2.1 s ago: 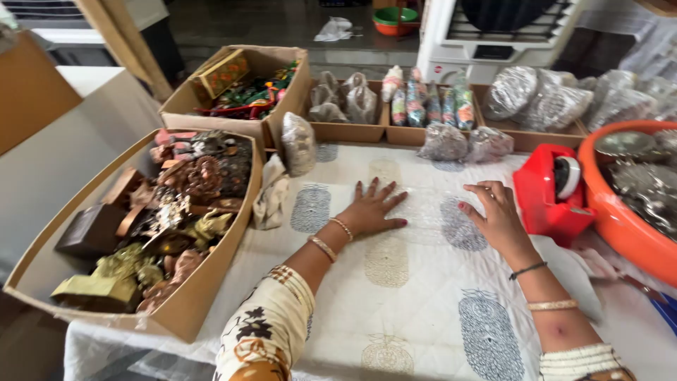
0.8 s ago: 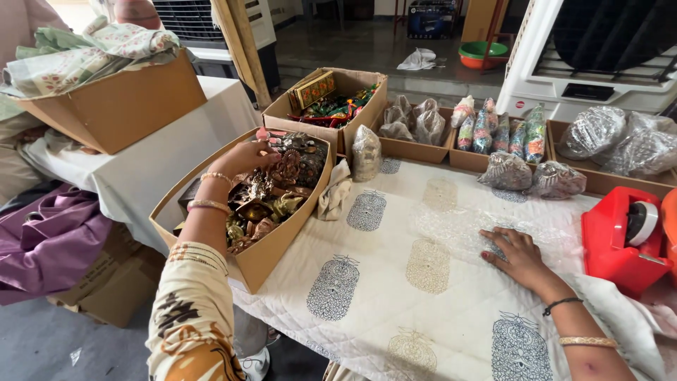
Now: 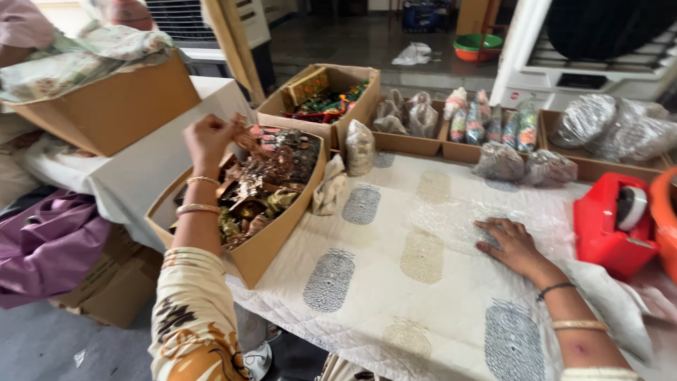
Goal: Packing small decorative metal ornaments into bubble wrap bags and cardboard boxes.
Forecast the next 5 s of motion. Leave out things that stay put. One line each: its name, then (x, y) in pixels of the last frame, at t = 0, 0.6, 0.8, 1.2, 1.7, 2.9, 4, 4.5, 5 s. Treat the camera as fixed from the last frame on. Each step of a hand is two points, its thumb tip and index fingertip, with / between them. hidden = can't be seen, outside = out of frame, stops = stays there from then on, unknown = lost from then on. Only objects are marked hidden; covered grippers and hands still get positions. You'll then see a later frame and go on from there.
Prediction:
copper deity figurine with rectangular base: (222, 166) (222, 166) (222, 166) (222, 166) hidden (233, 101) (483, 231) (494, 217) (498, 220)
pinkish copper figurine: (246, 140) (393, 175) (428, 199) (329, 146) (229, 183) (217, 189) stops
white wiping cloth: (608, 302) (608, 302) (608, 302) (608, 302) (608, 302) (608, 302) (608, 302) (608, 302) (544, 250)
left hand: (232, 121)/(226, 126) (387, 153)/(386, 150) (432, 179)/(423, 171) (341, 121)/(325, 123) (235, 160)/(231, 156) (215, 93)/(206, 96) (470, 202)/(491, 212) (490, 229)/(499, 217) (492, 236)/(504, 222)
right hand: (477, 246)/(476, 223) (475, 251)/(475, 227) (479, 249)/(477, 224) (482, 250)/(481, 224) (482, 250)/(481, 225) (482, 252)/(480, 228) (500, 219)/(501, 222) (535, 243)/(552, 227) (545, 248)/(548, 237)

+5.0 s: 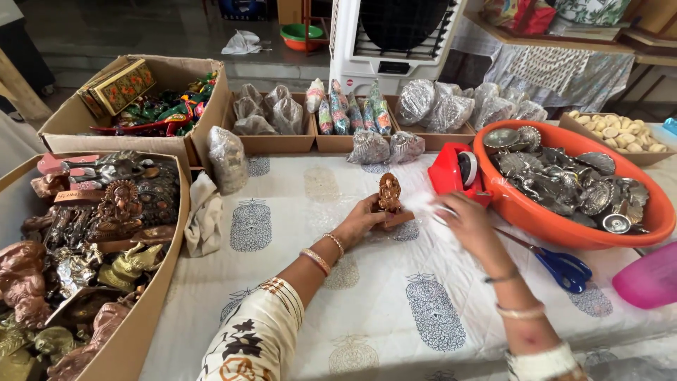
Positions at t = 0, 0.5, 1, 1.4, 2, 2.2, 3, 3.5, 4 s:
copper deity figurine with rectangular base: (390, 200) (391, 207) (383, 222) (396, 217) (396, 212) (397, 212) (373, 187) (382, 189) (359, 186)
white wiping cloth: (439, 217) (433, 223) (394, 217) (414, 197) (426, 189) (436, 198) (405, 215) (397, 226) (484, 238)
left hand: (389, 216)/(392, 200) (386, 226)/(394, 202) (389, 230)/(390, 220) (390, 227)/(397, 210) (390, 220)/(394, 214) (393, 221)/(397, 212) (372, 192)/(369, 179) (384, 200)/(381, 185) (357, 189)/(352, 178)
right hand: (434, 214)/(432, 204) (424, 211)/(424, 209) (391, 208)/(386, 195) (427, 181)/(419, 191) (441, 180)/(437, 173) (459, 176)/(455, 171) (420, 194)/(409, 193) (401, 204)/(394, 194) (431, 194)/(444, 181)

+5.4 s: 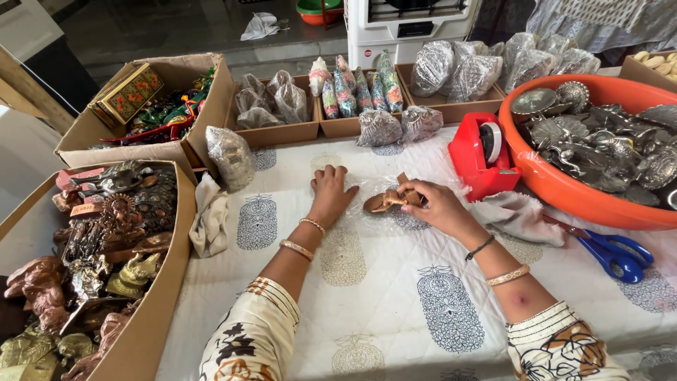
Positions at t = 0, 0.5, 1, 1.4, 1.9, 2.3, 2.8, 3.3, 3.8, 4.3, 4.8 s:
copper deity figurine with rectangular base: (390, 199) (387, 198) (386, 199) (386, 199) (382, 200) (386, 195) (393, 199) (389, 209) (388, 214) stops
clear bubble wrap sheet: (372, 198) (372, 198) (376, 194) (396, 200) (386, 202) (391, 204) (396, 218) (398, 218) (395, 221) (395, 221) (389, 222)
left hand: (357, 189)/(344, 172) (344, 175)/(331, 163) (337, 160)/(331, 163) (373, 178)/(370, 167) (372, 187)/(373, 175) (386, 202)/(384, 181) (394, 208)/(386, 188) (384, 199)/(392, 182) (380, 199)/(395, 186) (379, 200)/(392, 188) (382, 205)/(393, 188)
right hand: (402, 211)/(402, 190) (400, 214)/(401, 189) (399, 214)/(399, 195) (390, 215)/(392, 191) (389, 215)/(391, 199) (420, 189)/(417, 173) (394, 206)/(397, 185) (404, 209)/(399, 185) (423, 231)/(417, 219) (406, 215)/(408, 209) (408, 229)/(401, 225)

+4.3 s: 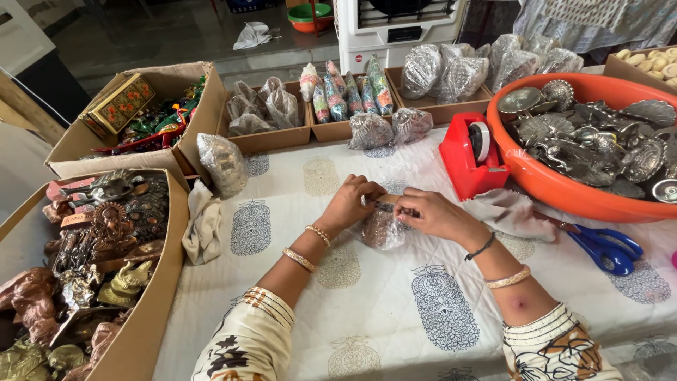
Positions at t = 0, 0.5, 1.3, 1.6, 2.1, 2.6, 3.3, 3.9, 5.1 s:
left hand: (371, 205)/(383, 193) (374, 210)/(384, 193) (369, 195)/(370, 176) (362, 220)/(347, 212) (364, 210)/(352, 207) (360, 208)/(360, 182) (379, 211)/(380, 187) (367, 198)/(367, 177) (385, 234)/(387, 188)
right hand: (398, 219)/(399, 213) (400, 233)/(393, 229) (383, 230)/(377, 223) (375, 234)/(377, 222) (374, 233)/(376, 219) (377, 233)/(371, 213) (380, 228)/(376, 194) (386, 220)/(392, 191) (391, 218)/(390, 197)

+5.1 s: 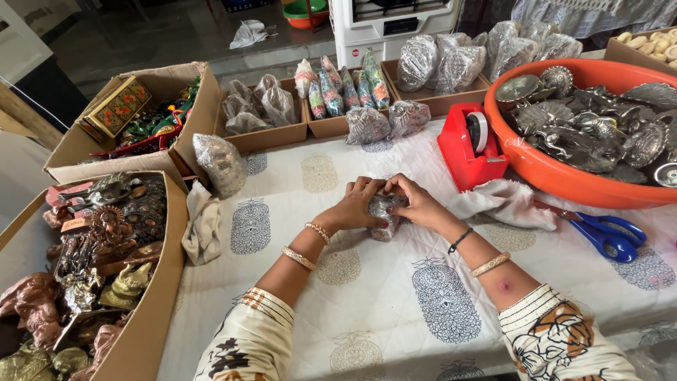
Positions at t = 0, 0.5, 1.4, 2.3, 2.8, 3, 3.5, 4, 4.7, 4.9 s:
left hand: (384, 228)/(385, 183) (380, 211)/(383, 184) (383, 202)/(382, 184) (384, 201)/(382, 184) (387, 215)/(384, 186) stops
right hand: (389, 213)/(388, 191) (387, 212)/(389, 189) (392, 197)/(395, 183) (393, 206)/(393, 198) (392, 207)/(396, 191) (398, 189)/(403, 178) (500, 144)/(505, 146) (492, 150)/(502, 157) (493, 149)/(499, 147) (500, 134)/(503, 129)

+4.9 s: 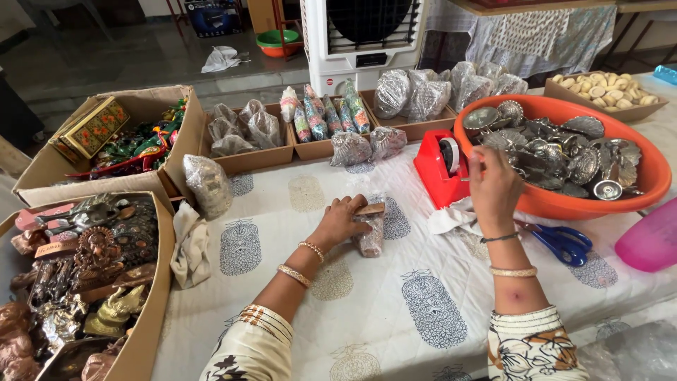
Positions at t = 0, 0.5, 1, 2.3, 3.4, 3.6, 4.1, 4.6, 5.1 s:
left hand: (371, 232)/(366, 208) (370, 234)/(366, 207) (369, 228)/(354, 195) (367, 227)/(368, 218) (367, 228)/(371, 216) (367, 228)/(370, 219) (361, 224)/(366, 203) (365, 226)/(366, 205) (359, 226)/(364, 213)
right hand: (474, 155)/(476, 150) (361, 183)/(367, 165) (363, 188)/(361, 185) (386, 202)/(390, 194) (382, 211)/(382, 199) (380, 211)/(376, 198) (378, 220)/(373, 202) (375, 219)/(375, 207) (380, 227)/(376, 209)

